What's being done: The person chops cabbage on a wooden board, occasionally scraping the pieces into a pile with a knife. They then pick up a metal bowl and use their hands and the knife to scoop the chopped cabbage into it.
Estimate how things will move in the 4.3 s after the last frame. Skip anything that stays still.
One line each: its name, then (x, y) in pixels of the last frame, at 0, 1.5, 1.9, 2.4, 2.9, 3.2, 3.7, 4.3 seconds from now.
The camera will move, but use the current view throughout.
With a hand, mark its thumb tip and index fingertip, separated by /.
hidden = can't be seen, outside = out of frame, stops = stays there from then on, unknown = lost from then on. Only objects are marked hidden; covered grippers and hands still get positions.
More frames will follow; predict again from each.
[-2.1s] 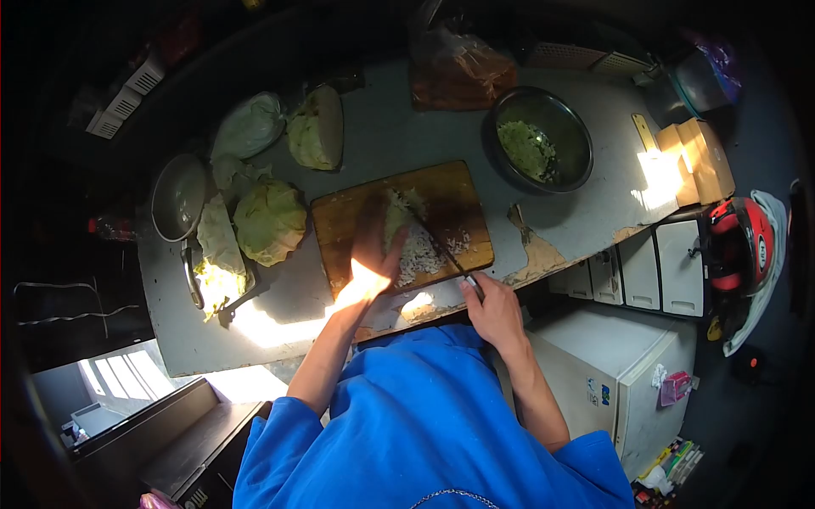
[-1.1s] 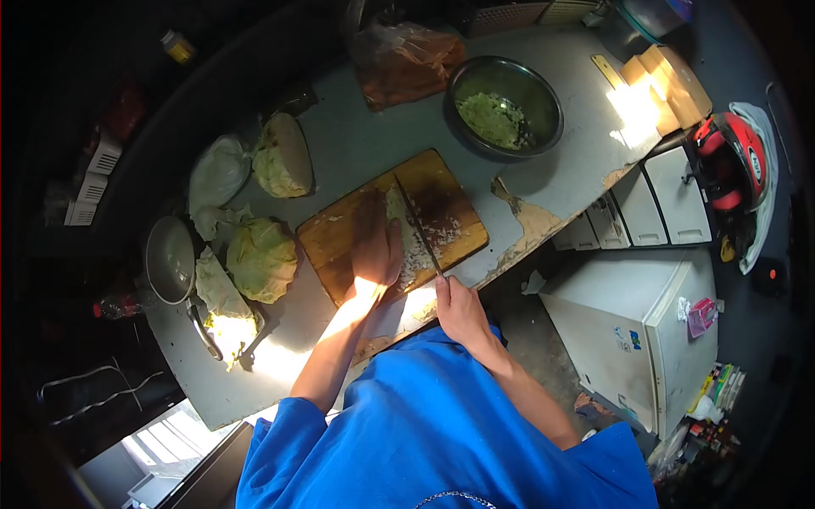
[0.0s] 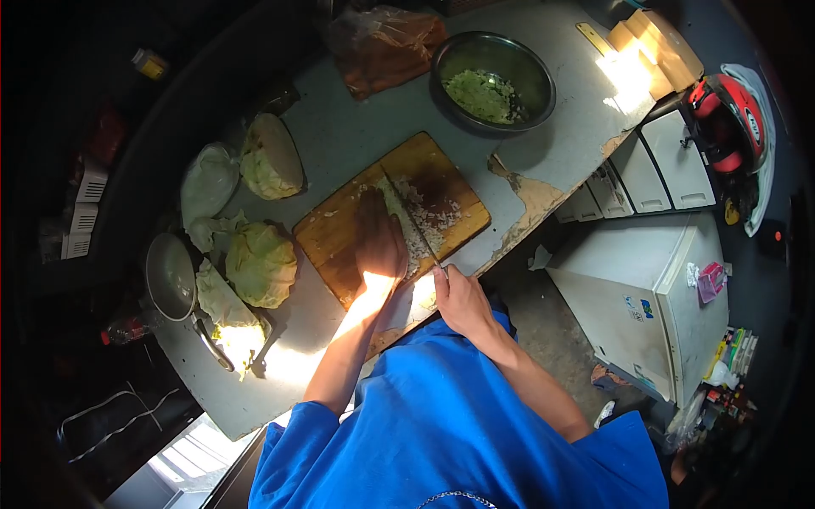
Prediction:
long kitchen knife: (424, 242) (422, 243) (425, 240) (423, 242) (422, 242) (420, 244) (434, 258) (471, 266)
pile of chopped cabbage: (406, 224) (408, 223) (410, 221) (409, 222) (409, 219) (407, 219) (389, 217) (406, 217)
left hand: (394, 220)/(378, 193) (395, 218)/(379, 191) (394, 222)/(379, 194) (388, 223)/(373, 196) (394, 223)/(380, 196) (389, 225)/(376, 199) (431, 279)/(434, 242) (412, 246)/(407, 211)
right hand: (435, 269)/(447, 283) (430, 271)/(443, 285) (433, 270)/(445, 285) (432, 273)/(442, 285) (432, 272)/(442, 285) (431, 271)/(442, 284) (453, 269)/(458, 296) (489, 272)/(498, 302)

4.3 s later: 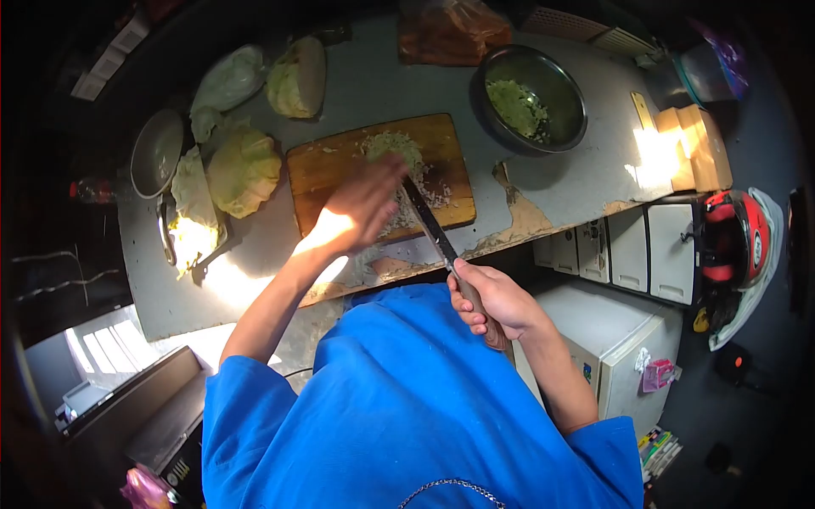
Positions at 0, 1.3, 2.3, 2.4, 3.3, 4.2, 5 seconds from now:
long kitchen knife: (442, 246) (466, 196) (474, 213) (464, 215) (381, 234) (367, 246) (367, 248)
left hand: (393, 204)/(403, 170) (415, 208)/(381, 168) (292, 245)/(282, 231) (285, 240)/(277, 227) (325, 223)/(317, 214) (328, 214)/(325, 208) (327, 213)/(326, 207)
right hand: (456, 258)/(454, 291) (499, 216)/(507, 206) (508, 233)/(507, 256) (501, 236)/(498, 258) (401, 264)/(412, 273) (371, 273)/(386, 287) (370, 273)/(385, 283)

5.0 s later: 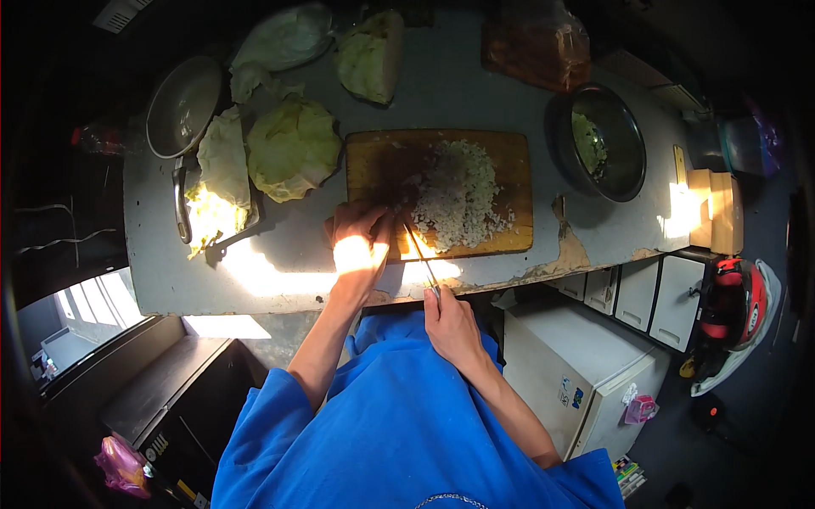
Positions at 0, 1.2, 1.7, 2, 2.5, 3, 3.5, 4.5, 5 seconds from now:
long kitchen knife: (424, 262) (430, 255) (445, 253) (441, 248) (444, 246) (445, 242) (440, 248) (479, 243) (467, 242)
left hand: (389, 218)/(388, 210) (393, 216)/(390, 209) (399, 219)/(399, 209) (405, 208)/(406, 189) (412, 214)/(418, 193) (411, 210)/(415, 192) (410, 214)/(413, 196) (411, 204)/(422, 182) (450, 222)/(428, 176)
right hand: (426, 291)/(437, 301) (432, 287)/(438, 301) (446, 282)/(448, 293) (442, 277)/(446, 287) (449, 271)/(451, 284) (448, 271)/(449, 285) (442, 273)/(445, 285) (482, 278)/(480, 295) (473, 273)/(475, 286)

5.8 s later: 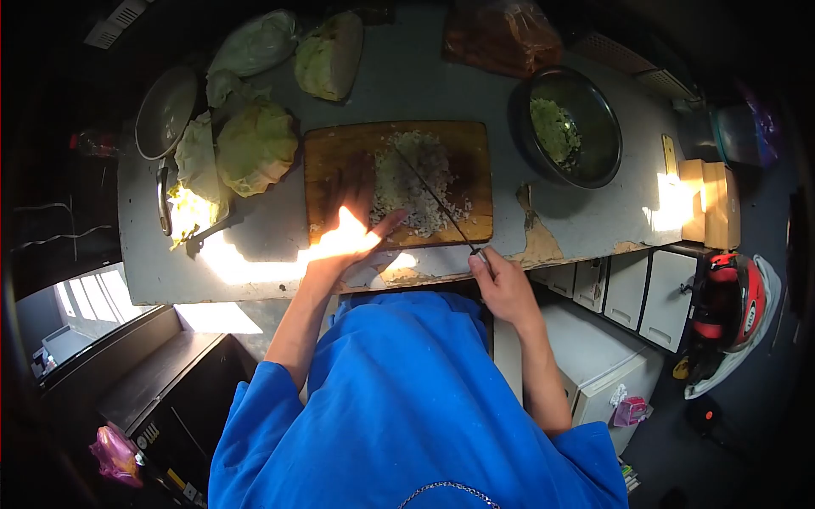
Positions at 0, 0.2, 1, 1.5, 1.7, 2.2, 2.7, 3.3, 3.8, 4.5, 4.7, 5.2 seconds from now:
long kitchen knife: (458, 229) (467, 239) (461, 226) (484, 234) (475, 211) (458, 207) (455, 207) (450, 207) (452, 199) stops
left hand: (401, 213)/(367, 158) (373, 220)/(349, 180) (365, 231)/(365, 223) (398, 247)/(408, 233) (386, 219)/(396, 206) (347, 221)/(353, 207) (352, 214)/(354, 210) (346, 219)/(352, 207) (347, 212)/(353, 206) (347, 211)/(354, 202) (349, 207)/(353, 204) (340, 215)/(352, 198)
right hand: (471, 259)/(481, 269) (493, 263)/(502, 256) (487, 231)/(494, 220) (520, 230)/(521, 221) (511, 212)/(513, 200) (504, 215)/(499, 195) (502, 213)/(494, 195) (501, 212)/(493, 195) (501, 203)/(492, 185) (509, 204)/(498, 185) (506, 194)/(495, 176) (497, 202)/(491, 185)

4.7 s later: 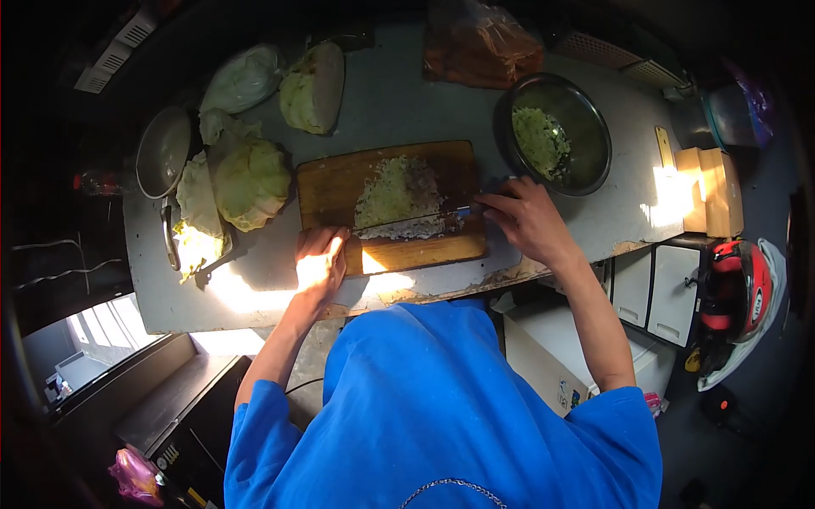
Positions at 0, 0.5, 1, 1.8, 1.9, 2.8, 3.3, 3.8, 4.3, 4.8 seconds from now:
long kitchen knife: (442, 214) (443, 218) (437, 208) (434, 205) (435, 203) (438, 210) (440, 215) (433, 198) (436, 204) (438, 208)
left hand: (344, 236)/(347, 233) (336, 244)/(345, 228) (337, 231)/(341, 226) (334, 226)/(338, 217) (334, 226)/(338, 217) (333, 230)/(337, 223) (330, 246)/(343, 221) (330, 223)/(334, 214) (326, 222)/(339, 212) (338, 230)/(343, 219)
right hand: (493, 213)/(480, 197) (486, 220)/(479, 203) (486, 208)/(474, 192) (486, 208)/(473, 189) (484, 204)/(473, 187) (483, 215)/(472, 197) (479, 221)/(472, 204) (480, 205)/(462, 190) (477, 212)/(465, 196) (491, 215)/(475, 198)

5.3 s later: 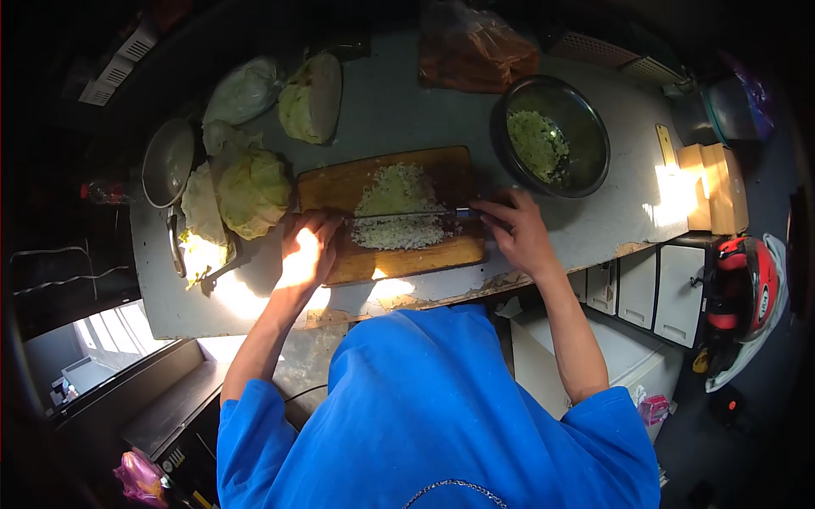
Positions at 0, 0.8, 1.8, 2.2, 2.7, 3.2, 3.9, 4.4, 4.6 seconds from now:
long kitchen knife: (441, 213) (438, 211) (435, 206) (445, 211) (452, 271) (450, 275) (452, 273) (439, 274) (451, 275)
pile of chopped cabbage: (399, 209) (399, 209) (397, 227) stops
left hand: (336, 231)/(339, 219) (338, 229)/(346, 222) (330, 221)/(337, 209) (332, 187)/(343, 172) (424, 179)/(445, 181) (425, 182)/(441, 185) (425, 178)/(435, 180) (415, 176)/(432, 181) (424, 178)/(438, 182)
right hand: (488, 220)/(476, 203) (486, 215)/(475, 200) (479, 215)/(470, 199) (484, 230)/(491, 213) (455, 312)/(455, 308) (454, 316)/(455, 331) (461, 313)/(461, 335) (435, 308)/(442, 321) (458, 310)/(456, 334)

